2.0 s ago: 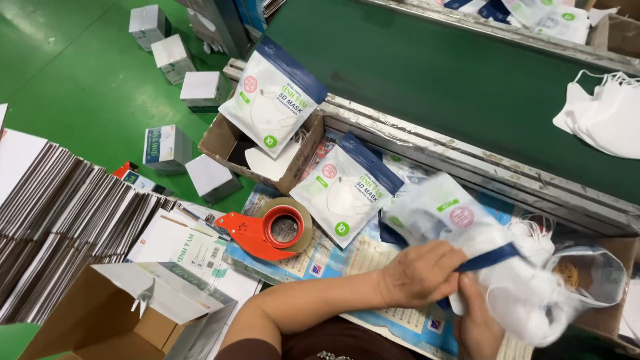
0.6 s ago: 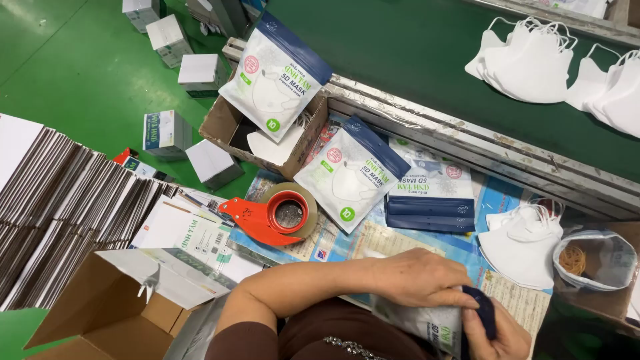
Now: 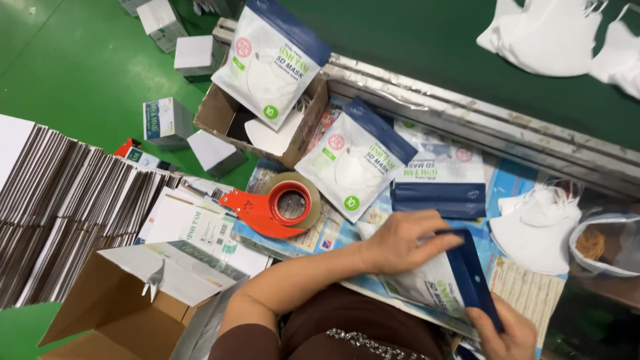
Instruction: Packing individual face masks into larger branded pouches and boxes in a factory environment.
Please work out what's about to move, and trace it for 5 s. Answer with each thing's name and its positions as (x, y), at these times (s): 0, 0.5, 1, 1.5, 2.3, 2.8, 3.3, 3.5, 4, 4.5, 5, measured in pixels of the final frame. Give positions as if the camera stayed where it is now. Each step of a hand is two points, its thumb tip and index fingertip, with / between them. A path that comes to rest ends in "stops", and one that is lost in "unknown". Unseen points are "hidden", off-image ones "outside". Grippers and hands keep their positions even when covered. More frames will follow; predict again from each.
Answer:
white and navy mask pouch: (435, 275) (362, 158) (372, 148) (357, 158) stops
white and navy mask pouch: (438, 172) (438, 172) (438, 172) (438, 172) (438, 172) (438, 172) (438, 172) (438, 172) (450, 176) (476, 186) (471, 239)
stack of white masks: (618, 58) (618, 58) (618, 58) outside (437, 245) (441, 290) (438, 313) (478, 278) (523, 264) (514, 256) hidden
left hand: (455, 244)/(456, 233) (368, 138)/(348, 106) (379, 130)/(379, 109) (527, 292)/(547, 279) (417, 260)/(429, 231) (423, 285)/(442, 250) (425, 285)/(447, 283) (436, 218)/(450, 205) (440, 196)/(441, 193) (469, 213)/(475, 207) (492, 287)/(501, 268)
right hand: (475, 306)/(481, 296) (438, 132)/(470, 96) (507, 42)/outside (609, 74)/outside (437, 277)/(457, 238) (436, 283)/(446, 260) (435, 298)/(439, 259) (459, 283)/(466, 275) (483, 261)/(487, 249) (473, 246)/(471, 235) (477, 268)/(486, 245)

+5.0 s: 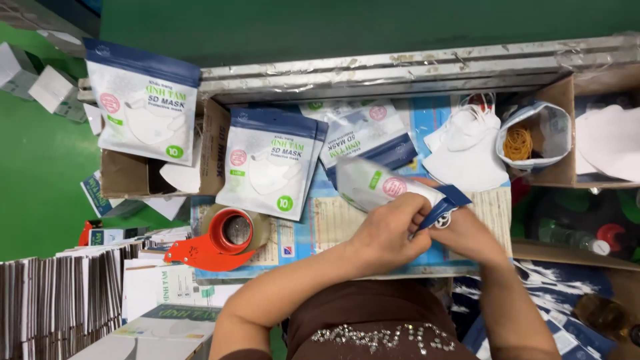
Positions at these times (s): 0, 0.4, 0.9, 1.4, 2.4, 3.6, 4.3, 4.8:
white and navy mask pouch: (268, 164) (268, 164) (268, 164) (268, 164) (358, 134) (387, 199) (408, 219) (339, 205)
white and navy mask pouch: (142, 102) (142, 102) (142, 102) (142, 102) (169, 89) (352, 187) (406, 192) (313, 200)
white and navy mask pouch: hidden hidden hidden hidden (337, 120) (370, 188) (405, 208) (326, 202)
white and navy mask pouch: (400, 192) (418, 243) (406, 261) (326, 174) (397, 127) (422, 211) (416, 230) (374, 193)
left hand: (429, 231)/(429, 210) (440, 245)/(440, 210) (422, 241)/(414, 233) (287, 149)/(277, 144) (172, 111)/(125, 100) (333, 194)/(320, 175) (393, 249)/(363, 190) (285, 221)/(312, 195)
right hand: (421, 213)/(421, 188) (444, 244)/(444, 234) (425, 246)/(424, 238) (366, 188)/(364, 183) (402, 160)/(381, 145) (430, 203)/(431, 171) (406, 245)/(414, 216) (390, 210)/(384, 189)

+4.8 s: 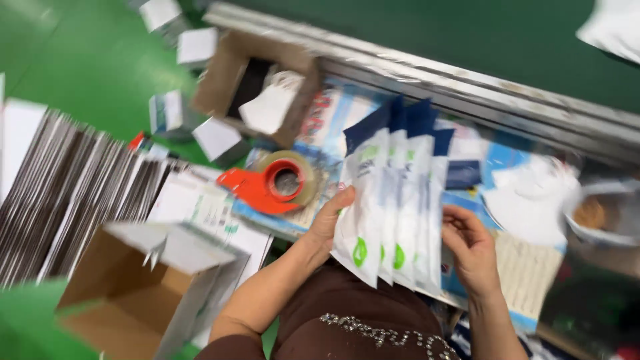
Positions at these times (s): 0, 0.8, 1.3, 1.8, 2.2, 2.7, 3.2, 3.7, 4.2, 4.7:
white and navy mask pouch: (365, 195) (198, 282) (207, 245) (176, 273) hidden hidden hidden hidden hidden hidden
white and navy mask pouch: (458, 160) (458, 160) (458, 160) (458, 160) (458, 160) (458, 160) (458, 160) (458, 160) (458, 160) (436, 166)
stack of white masks: hidden hidden hidden hidden outside outside (415, 223) (434, 228) (415, 279) (492, 248)
left hand: (348, 194)/(377, 185) (162, 295)/(173, 290) (190, 246)/(173, 260) (204, 290)/(187, 264) (221, 265)/(218, 250) (337, 232)/(332, 219) (405, 247)/(409, 223) (401, 242)/(413, 236) (409, 270)/(423, 252) (425, 194)/(430, 188)

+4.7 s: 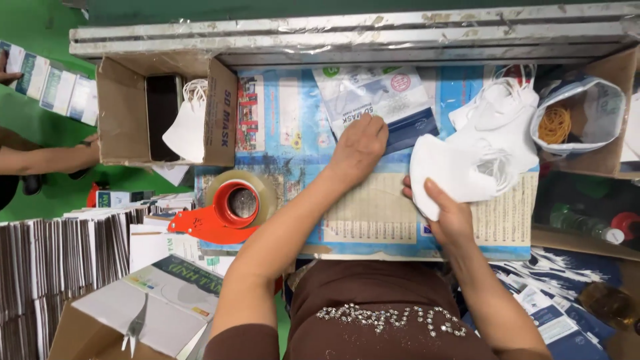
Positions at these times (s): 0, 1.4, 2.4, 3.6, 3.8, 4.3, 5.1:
white and navy mask pouch: (378, 108) (379, 116) (378, 243) (384, 223) (377, 216) (281, 117) (274, 123)
stack of white masks: (460, 175) (431, 157) hidden hidden hidden hidden hidden
left hand: (377, 143)/(380, 134) (382, 157)/(381, 153) (393, 275)/(387, 256) (381, 202)/(375, 198) (368, 178)/(363, 176) (285, 134)/(268, 120) (319, 159)/(309, 140)
right hand: (430, 179)/(422, 166) (406, 172)/(411, 148) (401, 249)/(392, 232) (410, 231)/(415, 232) (418, 230)/(420, 229) (425, 193)/(422, 178) outside

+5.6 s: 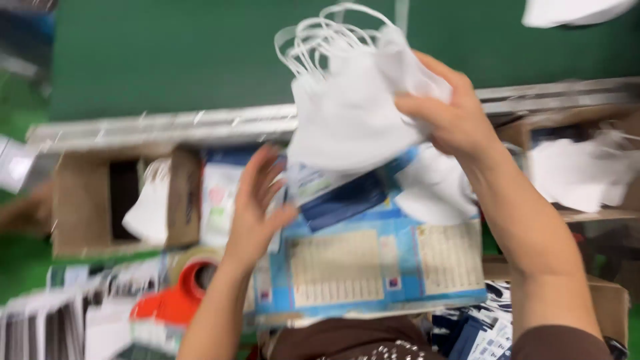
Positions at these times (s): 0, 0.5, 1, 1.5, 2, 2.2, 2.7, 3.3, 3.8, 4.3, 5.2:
white and navy mask pouch: (340, 195) (340, 195) (340, 195) (340, 195) (340, 195) (340, 195) (340, 195) (340, 195) (319, 184) (324, 189) (345, 234)
stack of white masks: (360, 105) (331, 211) (331, 223) (342, 249) (355, 256) (346, 251) (402, 300) (353, 291) (406, 214) (398, 226) (395, 278)
left hand: (298, 211)/(275, 160) (311, 231)/(313, 217) (253, 212)/(314, 218) (324, 280)/(325, 250) (325, 309)/(334, 262) (345, 290)/(332, 241) (270, 255)/(340, 274) (344, 295)/(343, 264) (313, 217)/(315, 207) (323, 213)/(323, 205) (381, 300)/(370, 274)
right hand: (398, 100)/(390, 57) (396, 188)/(365, 170) (373, 229)/(372, 184) (355, 271)/(351, 225) (363, 280)/(361, 244) (353, 278)/(355, 239) (367, 276)/(368, 249) (351, 285)/(349, 254) (378, 231)/(369, 222) (367, 234)/(362, 220) (390, 275)/(383, 255)

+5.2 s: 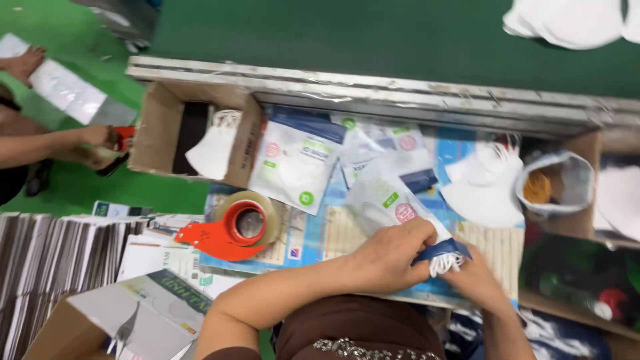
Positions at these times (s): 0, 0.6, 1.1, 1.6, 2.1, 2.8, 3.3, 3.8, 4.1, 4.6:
white and navy mask pouch: (400, 210) (452, 299) (419, 270) (420, 251) (297, 150) stops
stack of white masks: hidden hidden hidden hidden hidden outside (409, 146) (552, 289) (410, 231) (409, 277)
left hand: (434, 266)/(429, 240) (442, 309)/(446, 302) (434, 273)/(425, 260) (408, 227)/(403, 212) (289, 158)/(258, 122) (319, 185)/(313, 165) (395, 176)/(390, 152) (350, 213)/(387, 214) (374, 247)/(394, 239) (384, 247)/(393, 238)
right hand: (438, 256)/(435, 237) (440, 285)/(458, 239) (441, 269)/(439, 257) (463, 267)/(469, 257) (434, 222)/(433, 211) (515, 8)/outside (440, 176)/(449, 131) (432, 260)/(432, 238) (413, 251)/(419, 229) (427, 253)/(416, 238)

